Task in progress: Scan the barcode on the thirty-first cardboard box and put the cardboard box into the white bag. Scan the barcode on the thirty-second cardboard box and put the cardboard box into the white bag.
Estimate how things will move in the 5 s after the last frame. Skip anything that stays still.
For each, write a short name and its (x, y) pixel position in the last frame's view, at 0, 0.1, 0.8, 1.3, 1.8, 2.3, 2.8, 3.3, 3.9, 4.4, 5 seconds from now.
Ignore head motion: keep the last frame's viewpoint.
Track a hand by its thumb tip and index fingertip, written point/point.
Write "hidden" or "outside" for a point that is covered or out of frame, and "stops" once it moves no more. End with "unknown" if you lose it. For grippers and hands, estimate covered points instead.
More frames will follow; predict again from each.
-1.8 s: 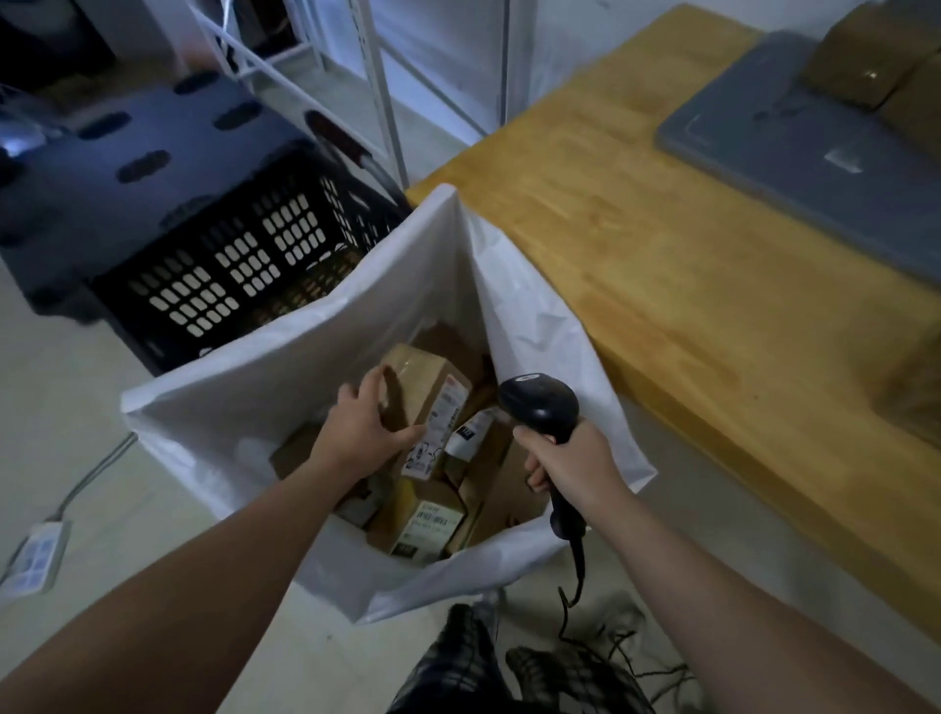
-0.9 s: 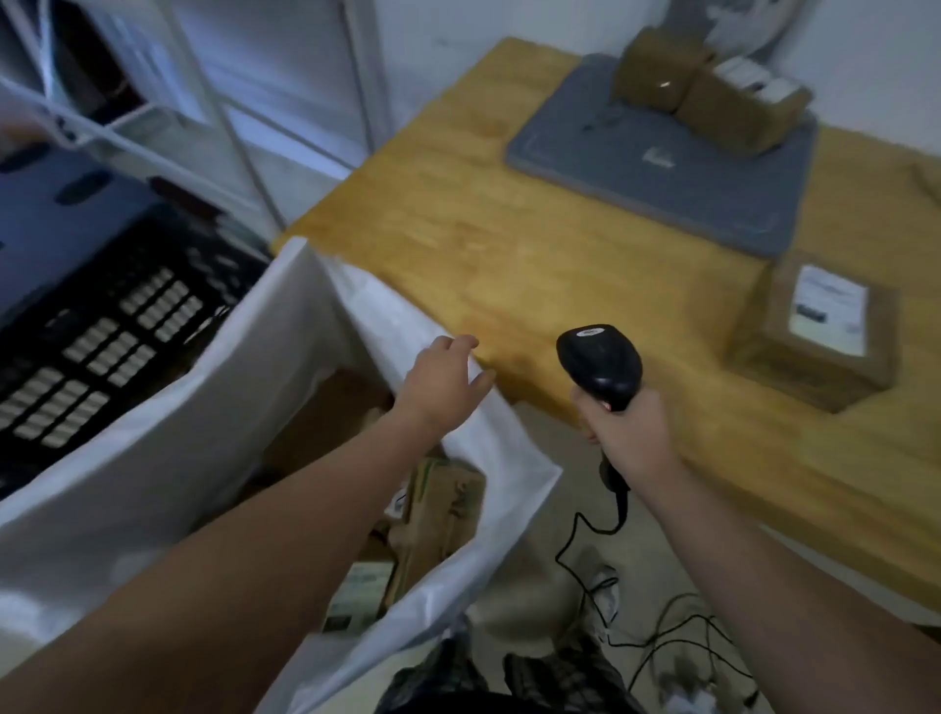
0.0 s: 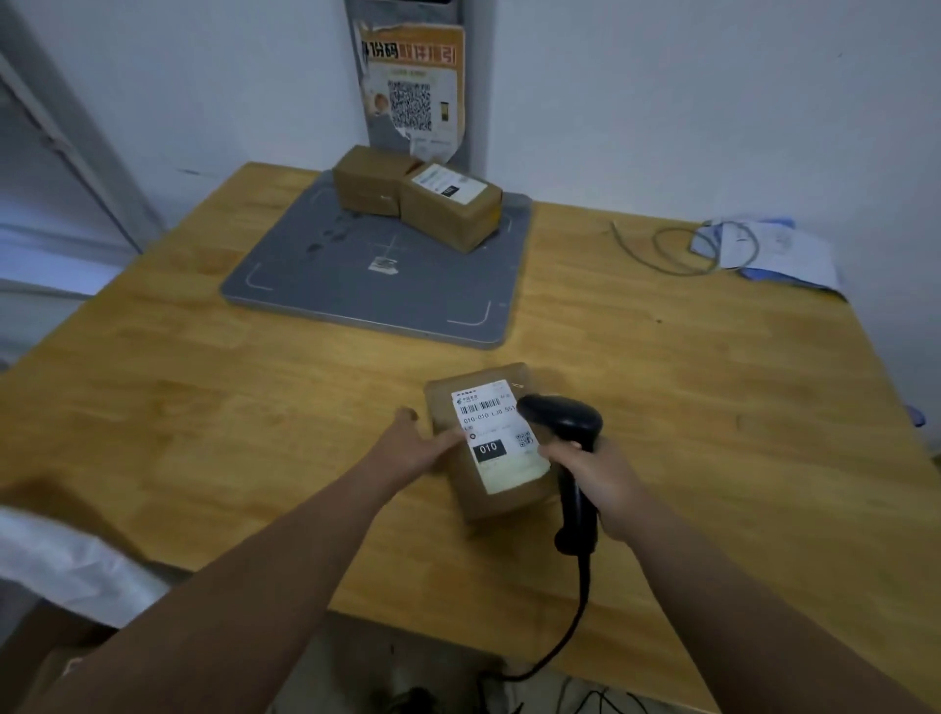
black handheld barcode scanner: (570, 445) (567, 445) (501, 401) (496, 405) (500, 409) (478, 423) (68, 637) outside outside (239, 546) (494, 232)
taped cardboard box labeled 010: (493, 440) (486, 441) (416, 386) (410, 381) (413, 380) (406, 389) outside outside outside hidden hidden
left hand: (466, 430)/(421, 418) (451, 419)/(397, 386) (386, 351)/(359, 335) (379, 341)/(354, 328) (381, 345)/(356, 330) (380, 369)/(333, 350) outside outside outside (115, 555)/(113, 518) (365, 285)/(354, 265)
right hand: (535, 443)/(538, 444) (534, 452)/(533, 451) (477, 418)/(487, 433) (471, 423)/(480, 427) (480, 430)/(486, 437) (453, 444)/(461, 446) (42, 682)/(69, 698) outside outside (220, 577)/(234, 596) (478, 255)/(491, 257)

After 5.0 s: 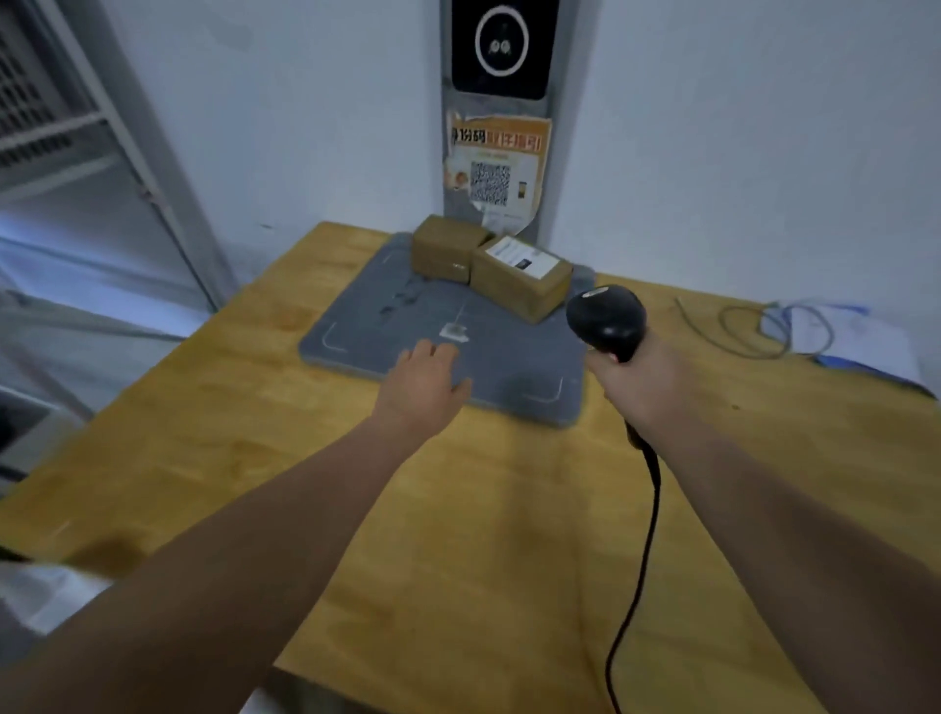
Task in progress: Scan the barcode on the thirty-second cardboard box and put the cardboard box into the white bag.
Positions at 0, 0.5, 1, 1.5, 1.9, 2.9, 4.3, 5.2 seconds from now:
black handheld barcode scanner: (612, 339) (554, 251) (539, 266) (580, 325) (669, 476) (651, 566) (712, 532) (678, 584)
small cardboard box with white label: (447, 249) (447, 249) (457, 258) (461, 322) (498, 464) (499, 568) (586, 482) (527, 489)
cardboard box labeled 102: (520, 277) (520, 277) (515, 280) (541, 342) (612, 490) (685, 562) stops
left hand: (467, 374)/(452, 351) (462, 251)/(433, 239) (458, 240)/(424, 240) (459, 300)/(426, 296) (509, 449)/(447, 421) (517, 563)/(482, 532) (564, 480)/(488, 452) (542, 513)/(479, 422)
right hand: (591, 357)/(609, 364) (522, 247)/(537, 250) (512, 259)/(541, 260) (547, 322)/(568, 318) (625, 477)/(637, 462) (612, 570)/(636, 582) (641, 512)/(646, 491) (621, 578)/(649, 634)

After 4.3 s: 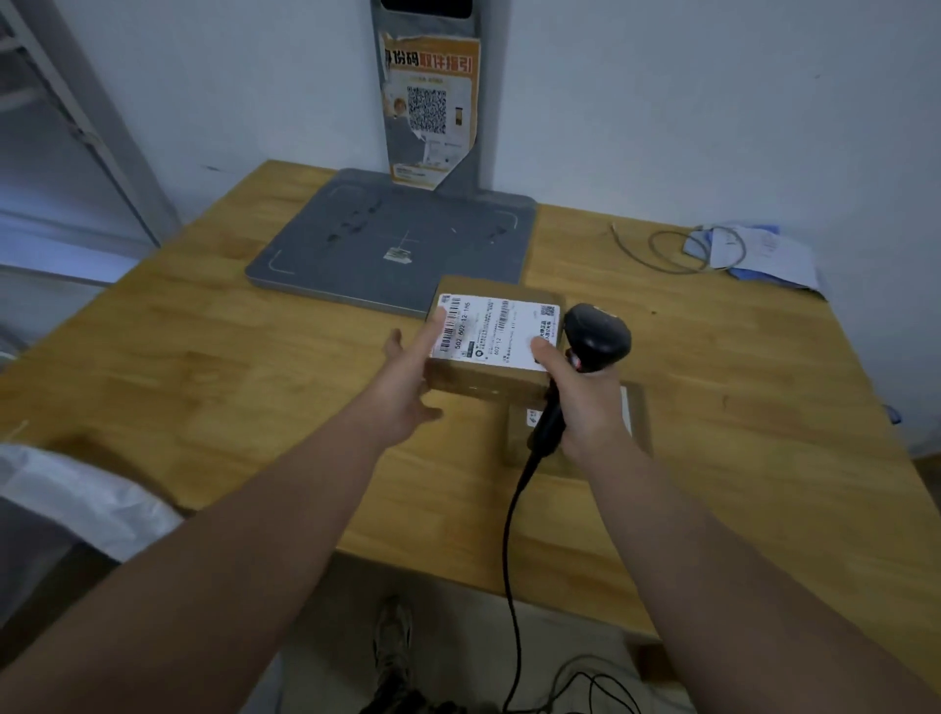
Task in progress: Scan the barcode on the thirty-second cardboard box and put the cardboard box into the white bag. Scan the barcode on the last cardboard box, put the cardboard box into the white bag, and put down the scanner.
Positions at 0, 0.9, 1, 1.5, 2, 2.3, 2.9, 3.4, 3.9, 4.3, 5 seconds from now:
black handheld barcode scanner: (585, 359) (539, 376) (536, 376) (525, 386) (519, 392) (519, 398) (306, 478) (64, 693) (75, 621) (118, 613) (499, 476)
small cardboard box with white label: (493, 340) (445, 352) (441, 354) (434, 356) (426, 361) (426, 362) (261, 429) outside (21, 576) outside outside
left hand: (457, 313)/(411, 324) (450, 359)/(397, 289) (447, 358)/(391, 290) (439, 355)/(374, 295) (429, 362)/(365, 301) (431, 364)/(365, 306) (238, 451)/(155, 401) outside outside (24, 610)/(8, 555) (396, 469)/(386, 417)
right hand: (526, 345)/(538, 338) (496, 377)/(516, 415) (499, 379)/(514, 416) (495, 398)/(506, 427) (488, 407)/(502, 437) (482, 411)/(492, 438) (267, 505)/(282, 533) outside/(53, 699) (33, 654)/(65, 629) (87, 638)/(113, 597) (467, 494)/(482, 480)

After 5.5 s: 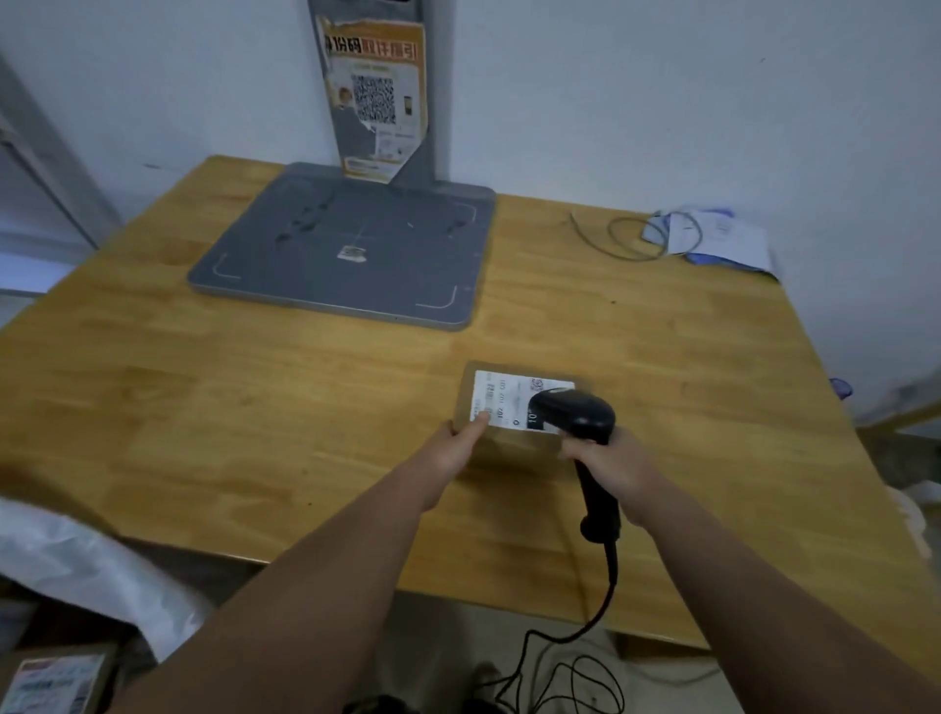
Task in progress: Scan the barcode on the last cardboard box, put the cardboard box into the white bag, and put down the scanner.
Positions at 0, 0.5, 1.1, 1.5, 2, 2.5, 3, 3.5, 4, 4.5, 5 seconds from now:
black handheld barcode scanner: (585, 439) (542, 381) (511, 389) (513, 393) (485, 398) (172, 563) outside outside outside (135, 702) (289, 586)
cardboard box labeled 102: (519, 412) (445, 363) (434, 364) (434, 367) (417, 371) (9, 629) outside outside outside outside outside
left hand: (485, 406)/(460, 421) (433, 323)/(413, 298) (408, 319)/(394, 299) (407, 322)/(390, 302) (386, 338)/(357, 323) outside outside outside outside outside (174, 620)/(187, 563)
right hand: (557, 452)/(562, 457) (507, 387)/(520, 410) (484, 394)/(497, 400) (486, 397)/(503, 398) (453, 407)/(465, 408) (131, 591)/(150, 616) outside outside outside outside (263, 627)/(292, 568)

